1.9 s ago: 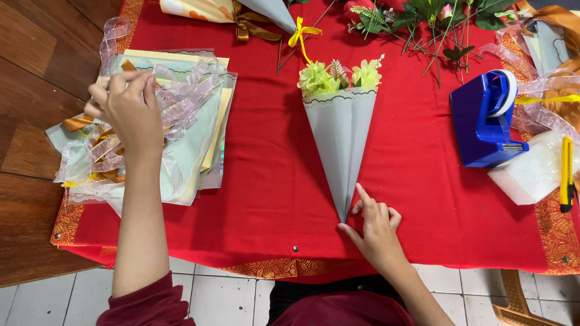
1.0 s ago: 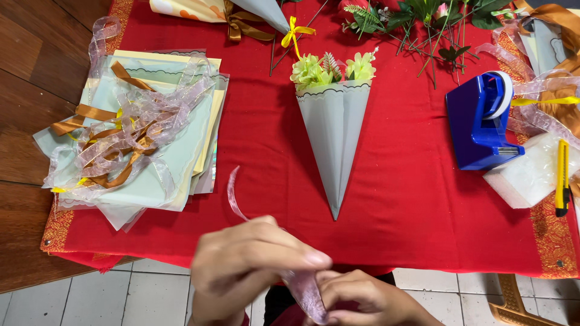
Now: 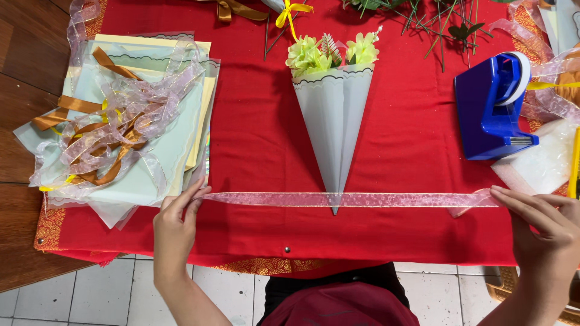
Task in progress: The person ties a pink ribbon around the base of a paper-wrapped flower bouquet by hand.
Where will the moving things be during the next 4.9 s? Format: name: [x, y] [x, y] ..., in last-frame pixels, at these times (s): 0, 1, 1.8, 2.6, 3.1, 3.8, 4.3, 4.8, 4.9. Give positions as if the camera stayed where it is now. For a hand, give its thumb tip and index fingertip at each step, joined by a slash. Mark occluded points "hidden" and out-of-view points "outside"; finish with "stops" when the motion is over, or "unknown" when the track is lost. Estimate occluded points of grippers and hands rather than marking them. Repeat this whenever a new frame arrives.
left hand: [197, 202]/[203, 176] [256, 193]/[260, 178] [321, 184]/[316, 165] [341, 80]/[336, 74] [342, 76]/[340, 56] [294, 99]/[286, 90] [301, 106]/[293, 95] [341, 125]/[302, 98] [344, 128]/[304, 97]
right hand: [510, 192]/[492, 194] [389, 206]/[388, 191] [351, 181]/[348, 175] [346, 58]/[340, 44] [340, 73]/[343, 39] [351, 67]/[354, 41] [350, 65]/[353, 41] [356, 52]/[361, 34] [357, 52]/[362, 33]

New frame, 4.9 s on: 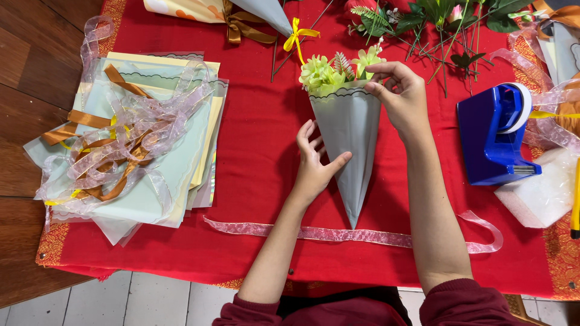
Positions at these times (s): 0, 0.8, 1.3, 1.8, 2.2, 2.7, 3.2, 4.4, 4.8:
sheer pink ribbon: [359, 235] [359, 235] [359, 235] [359, 235] [363, 238] [359, 229] [346, 226] [369, 222] [371, 222]
green flower bouquet in grey paper cone: [345, 129] [345, 128] [348, 132] [348, 132] [348, 134] [342, 132] [341, 133] [352, 142] [352, 142]
left hand: [349, 155]/[310, 123] [346, 149]/[307, 117] [323, 143]/[313, 126] [353, 216]/[334, 222] [350, 228]/[337, 231] [344, 225]/[334, 229] [332, 224]/[324, 229] [291, 221]/[290, 213] [275, 214]/[281, 205]
right hand: [363, 83]/[368, 66] [364, 84]/[365, 69] [468, 106]/[479, 95] [384, 238]/[383, 222] [376, 244]/[377, 236] [367, 230]/[369, 228] [362, 248]/[353, 242] [456, 236]/[456, 227] [483, 224]/[481, 217]

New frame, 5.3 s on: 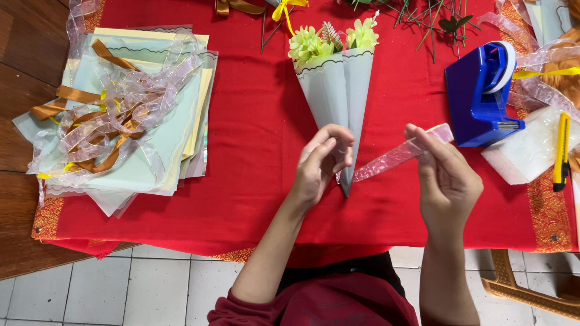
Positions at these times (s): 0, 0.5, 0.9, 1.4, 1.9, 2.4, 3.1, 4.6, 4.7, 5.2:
sheer pink ribbon: [362, 173] [363, 164] [355, 158] [351, 161] [346, 144] [358, 145] [359, 169] [363, 171] [352, 176] [346, 177]
left hand: [335, 140]/[352, 143] [371, 140]/[380, 162] [357, 123]/[370, 138] [346, 121]/[362, 129] [363, 148]/[378, 141] [347, 142]/[354, 160] [303, 171]/[305, 171] [293, 178]/[300, 180] [285, 174]/[288, 184] [276, 170]/[254, 146]
right hand: [423, 150]/[418, 130] [384, 137]/[368, 95] [375, 137]/[370, 115] [356, 169]/[355, 157] [359, 147]/[369, 146] [363, 148]/[365, 126] [433, 157]/[431, 144] [456, 145]/[454, 139] [432, 167]/[425, 162] [413, 175]/[410, 161]

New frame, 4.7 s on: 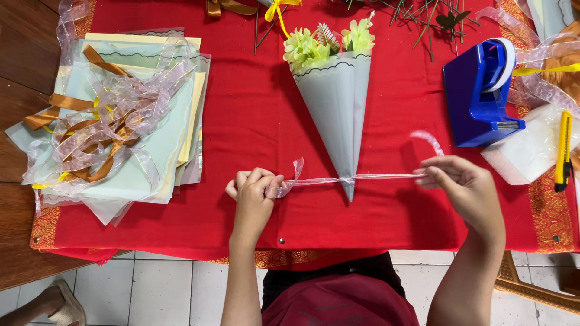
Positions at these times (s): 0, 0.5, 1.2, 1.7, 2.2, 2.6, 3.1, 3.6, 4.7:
left hand: [281, 178]/[285, 188] [271, 176]/[248, 152] [333, 185]/[326, 185] [334, 186]/[326, 187] [334, 190]/[327, 189] [333, 192]/[326, 191] [326, 195]/[320, 192] [320, 193]/[322, 184] [343, 188]/[338, 186]
right hand: [431, 169]/[423, 164] [411, 178]/[408, 163] [364, 175]/[361, 179] [384, 162]/[378, 174] [401, 150]/[387, 161] [404, 145]/[386, 154] [394, 156]/[381, 165] [372, 185]/[370, 180] [365, 182]/[362, 186]

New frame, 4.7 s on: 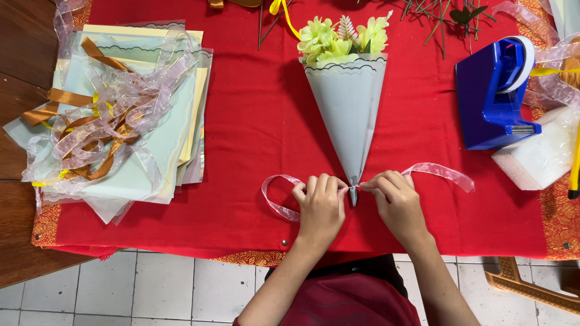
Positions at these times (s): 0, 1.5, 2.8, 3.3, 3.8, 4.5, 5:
left hand: [346, 191]/[341, 190] [357, 192]/[358, 188] [358, 178]/[376, 157] [346, 162]/[366, 155] [361, 180]/[363, 156] [354, 173]/[365, 171] [352, 174]/[345, 173]
right hand: [369, 186]/[366, 191] [382, 187]/[359, 178] [360, 184]/[367, 175] [380, 163]/[386, 150] [355, 184]/[355, 181] [385, 173]/[383, 163] [370, 180]/[369, 184]

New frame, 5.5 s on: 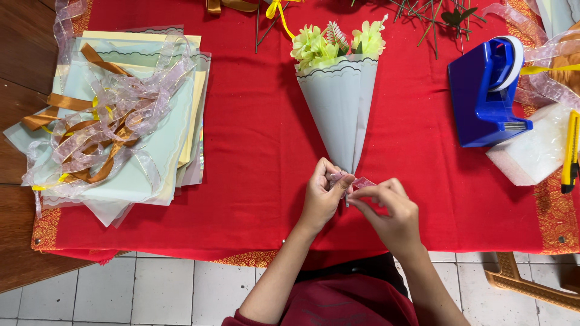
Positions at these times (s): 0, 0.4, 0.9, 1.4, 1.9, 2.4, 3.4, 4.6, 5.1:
left hand: [353, 173]/[339, 176] [360, 184]/[346, 186] [358, 183]/[341, 187] [351, 183]/[333, 189] [334, 192]/[321, 200] [336, 217]/[316, 179] [331, 189]/[328, 171] [325, 170]/[326, 162] [316, 172]/[320, 163]
right hand: [351, 201]/[354, 196] [356, 192]/[360, 186] [362, 180]/[365, 187] [355, 190]/[357, 186] [383, 181]/[372, 189] [393, 182]/[392, 164] [335, 219]/[335, 208] [355, 234]/[359, 234] [377, 215]/[375, 209]

